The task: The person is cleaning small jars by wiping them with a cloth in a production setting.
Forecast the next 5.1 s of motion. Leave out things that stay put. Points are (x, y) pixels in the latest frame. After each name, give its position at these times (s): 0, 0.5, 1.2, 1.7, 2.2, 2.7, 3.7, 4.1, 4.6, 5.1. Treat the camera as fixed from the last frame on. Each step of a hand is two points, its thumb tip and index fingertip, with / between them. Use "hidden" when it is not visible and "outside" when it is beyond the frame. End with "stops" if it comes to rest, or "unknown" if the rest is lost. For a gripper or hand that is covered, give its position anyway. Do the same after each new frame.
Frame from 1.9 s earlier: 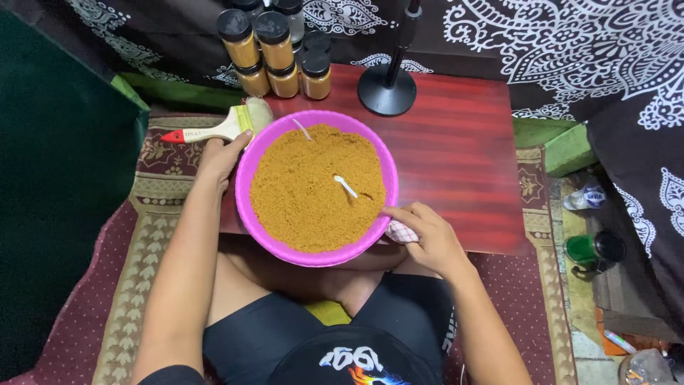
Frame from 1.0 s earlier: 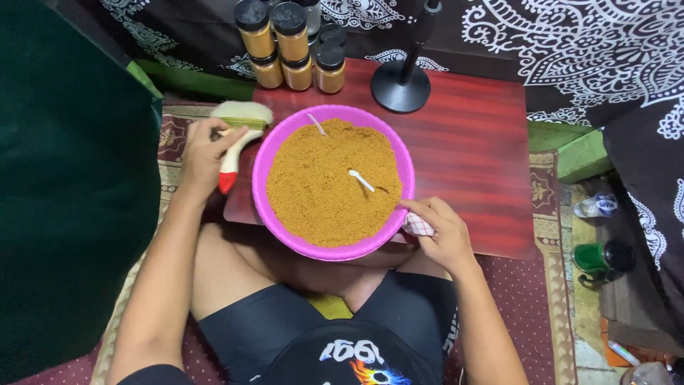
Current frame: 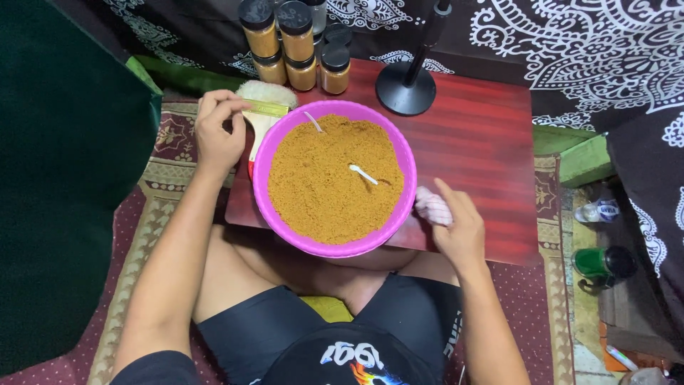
small black-lidded jar of yellow powder: (260, 30) (258, 27) (228, 33) (397, 281) (411, 296) (417, 298) (395, 284) (394, 305) (417, 311) (395, 291)
white and red checkered cloth: (432, 206) (464, 197) (465, 203) (429, 288) (444, 336) (453, 296) (433, 333) (418, 338) (453, 316) (414, 331)
left hand: (239, 114)/(253, 108) (266, 47)/(229, 8) (239, 46)/(212, 27) (414, 305)/(411, 258) (421, 327)/(417, 276) (418, 321)/(417, 280) (411, 302)/(400, 271) (385, 281)/(397, 284) (416, 318)/(417, 290) (379, 275)/(400, 277)
right hand: (438, 211)/(435, 180) (460, 214)/(468, 183) (466, 223)/(468, 192) (424, 297)/(430, 255) (439, 355)/(440, 298) (454, 283)/(450, 261) (425, 342)/(422, 291) (398, 346)/(406, 319) (449, 304)/(430, 285) (390, 334)/(391, 325)

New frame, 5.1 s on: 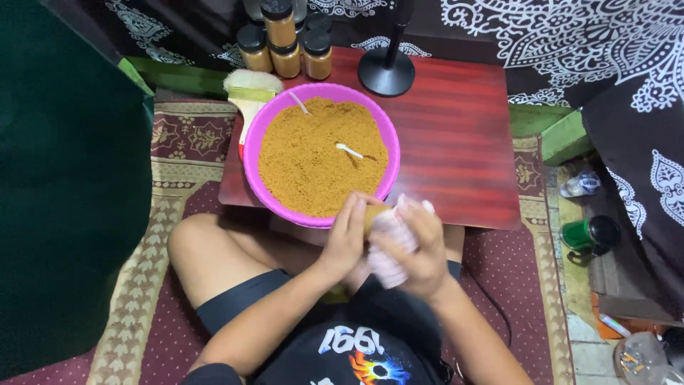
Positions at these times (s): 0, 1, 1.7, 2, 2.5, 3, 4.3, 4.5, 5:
small black-lidded jar of yellow powder: (376, 218) (387, 197) (382, 207) (390, 208) (377, 209) (379, 227) (350, 203) (359, 206) (350, 203)
white and red checkered cloth: (392, 242) (414, 217) (413, 233) (421, 216) (403, 243) (413, 219) (367, 240) (376, 236) (376, 236)
left hand: (360, 203)/(380, 208) (377, 210)/(373, 171) (392, 222)/(386, 188) (382, 216)/(379, 172) (375, 218)/(366, 171) (405, 247)/(384, 200) (350, 206)/(347, 177) (347, 200)/(361, 176) (367, 213)/(351, 172)
right hand: (372, 248)/(372, 236) (395, 220)/(419, 175) (380, 248)/(395, 234) (405, 217)/(400, 214) (390, 250)/(403, 218) (399, 221)/(398, 220) (362, 239)/(366, 205) (368, 236)/(377, 197) (368, 224)/(375, 188)

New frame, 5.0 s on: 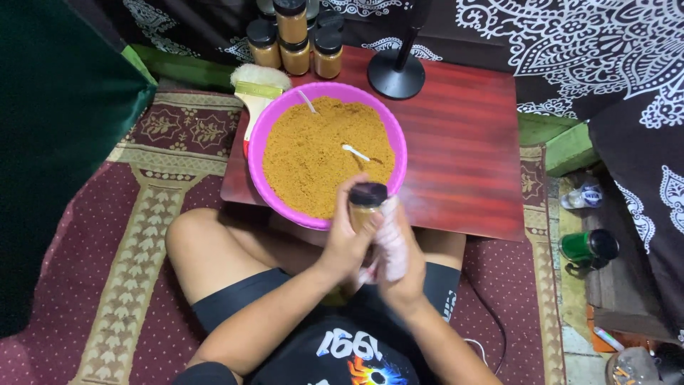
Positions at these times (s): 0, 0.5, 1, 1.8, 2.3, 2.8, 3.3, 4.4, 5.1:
small black-lidded jar of yellow powder: (366, 207) (385, 213) (370, 212) (250, 184) (249, 180) (347, 218) (349, 230) (379, 245) (361, 228)
white and red checkered cloth: (390, 242) (420, 216) (380, 255) (406, 198) (418, 183) (380, 235) (379, 260) (411, 239) (398, 254)
left hand: (384, 219)/(367, 175) (378, 215)/(377, 175) (375, 218)/(371, 180) (244, 178)/(235, 161) (246, 172)/(231, 156) (367, 234)/(342, 182) (360, 240)/(346, 194) (376, 248)/(386, 204) (373, 234)/(368, 193)
right hand: (383, 229)/(390, 193) (410, 212)/(420, 176) (376, 258)/(383, 227) (399, 192)/(405, 177) (415, 184)/(421, 173) (374, 236)/(374, 197) (364, 255)/(374, 217) (401, 232)/(405, 196) (374, 252)/(389, 229)

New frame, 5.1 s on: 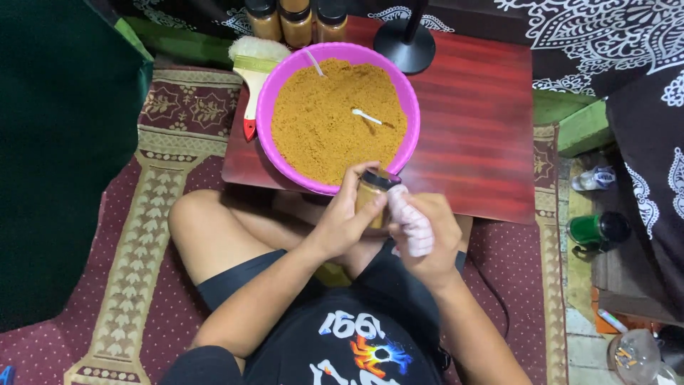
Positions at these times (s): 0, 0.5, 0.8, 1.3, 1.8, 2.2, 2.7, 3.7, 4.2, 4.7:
small black-lidded jar of yellow powder: (373, 196) (373, 203) (378, 199) (380, 203) (378, 206) (377, 209) (379, 207) (372, 199) (373, 205) (388, 207)
white and red checkered cloth: (410, 221) (414, 229) (405, 233) (401, 243) (407, 239) (409, 242) (406, 242) (409, 227) (411, 219) (414, 224)
left hand: (386, 201)/(379, 162) (370, 201)/(373, 183) (361, 183)/(377, 177) (372, 197)/(384, 191) (360, 188)/(379, 186) (358, 205)/(378, 192) (366, 199)/(381, 184) (356, 186)/(377, 184) (373, 210)/(375, 192) (404, 231)/(383, 174)
right hand: (386, 220)/(401, 197) (396, 220)/(398, 208) (390, 224)/(395, 211) (385, 232)/(390, 215) (393, 232)/(396, 213) (393, 232)/(397, 216) (388, 231)/(394, 216) (396, 215)/(397, 203) (402, 202)/(398, 197) (426, 192)/(408, 189)

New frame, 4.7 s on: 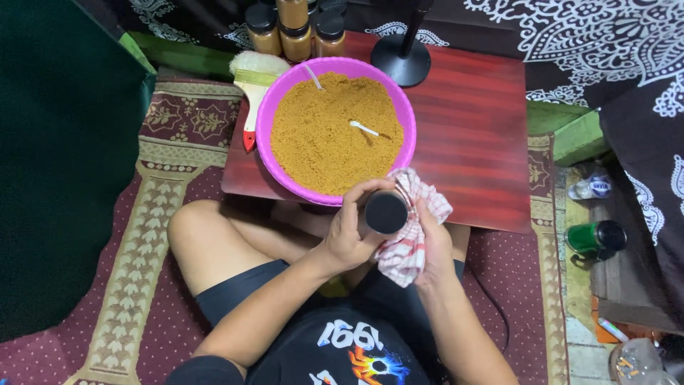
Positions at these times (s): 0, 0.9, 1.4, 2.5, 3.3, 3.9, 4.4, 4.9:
small black-lidded jar of yellow powder: (385, 213) (381, 213) (379, 207) (386, 205) (370, 191) (404, 200) (414, 190) (414, 209)
white and red checkered cloth: (411, 230) (426, 242) (413, 248) (436, 213) (452, 188) (437, 197) (437, 205) (440, 194)
left hand: (401, 236)/(380, 180) (368, 202)/(377, 194) (366, 192)/(381, 186) (392, 210)/(372, 175) (363, 189)/(373, 160) (410, 202)/(412, 169) (408, 185)/(418, 159) (407, 198)/(420, 175)
right hand: (423, 198)/(405, 196) (405, 231)/(407, 229) (404, 235)/(406, 231) (431, 207)/(428, 196) (480, 168)/(459, 166) (443, 195)/(437, 191) (414, 218)/(419, 194) (427, 214)/(453, 160)

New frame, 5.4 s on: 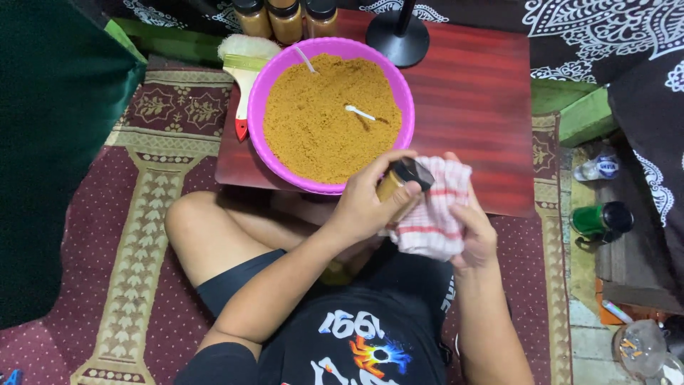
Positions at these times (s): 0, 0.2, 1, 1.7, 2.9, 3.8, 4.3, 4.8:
small black-lidded jar of yellow powder: (403, 187) (391, 182) (382, 176) (386, 188) (385, 181) (390, 196) (376, 189) (401, 204)
white and red checkered cloth: (432, 207) (434, 193) (401, 214) (404, 217) (411, 207) (427, 197) (398, 236) (416, 225)
left hand: (420, 190)/(417, 154) (400, 175)/(398, 144) (393, 184)/(378, 144) (391, 198)/(385, 161) (383, 181)/(384, 152) (416, 222)/(394, 164) (403, 211)/(375, 153) (413, 240)/(406, 174)
right hand: (448, 206)/(452, 156) (490, 235)/(445, 183) (384, 233)/(410, 181) (392, 200)/(394, 161) (379, 222)/(399, 188) (408, 206)/(406, 204) (378, 229)/(404, 197) (415, 209)/(410, 215)

